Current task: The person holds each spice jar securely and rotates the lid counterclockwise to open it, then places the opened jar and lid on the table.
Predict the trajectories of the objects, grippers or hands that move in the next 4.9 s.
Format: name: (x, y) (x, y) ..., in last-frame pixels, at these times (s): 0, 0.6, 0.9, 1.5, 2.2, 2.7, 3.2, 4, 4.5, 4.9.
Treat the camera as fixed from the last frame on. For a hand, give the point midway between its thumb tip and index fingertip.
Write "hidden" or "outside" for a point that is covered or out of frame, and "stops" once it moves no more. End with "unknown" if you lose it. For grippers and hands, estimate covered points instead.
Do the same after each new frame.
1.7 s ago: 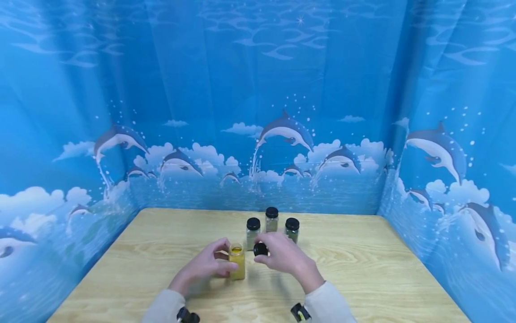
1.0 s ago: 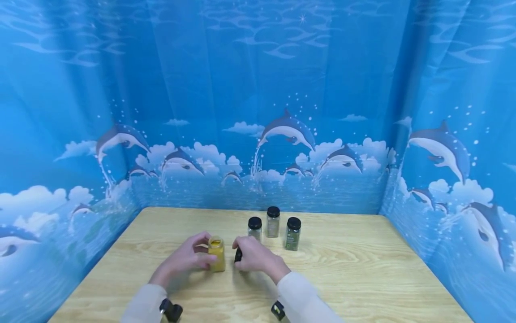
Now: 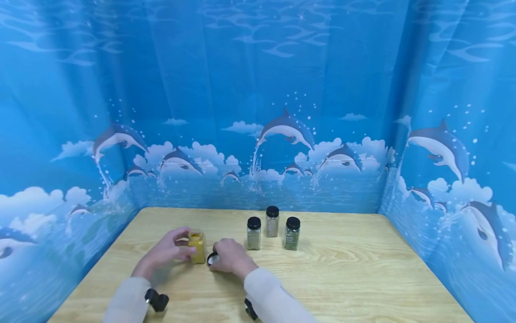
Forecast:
black-lidded jar of pale green spice: (254, 233) (254, 233) (254, 233) (254, 233) (255, 234) (254, 235) (255, 237) (259, 252) (261, 260) (263, 262)
left hand: (197, 243) (191, 239) (190, 240) (196, 209) (244, 225) (253, 232) (254, 234) (259, 249) (261, 258) (262, 261)
right hand: (212, 263) (205, 262) (205, 262) (228, 235) (253, 222) (253, 223) (256, 224) (260, 234) (262, 238) (265, 243)

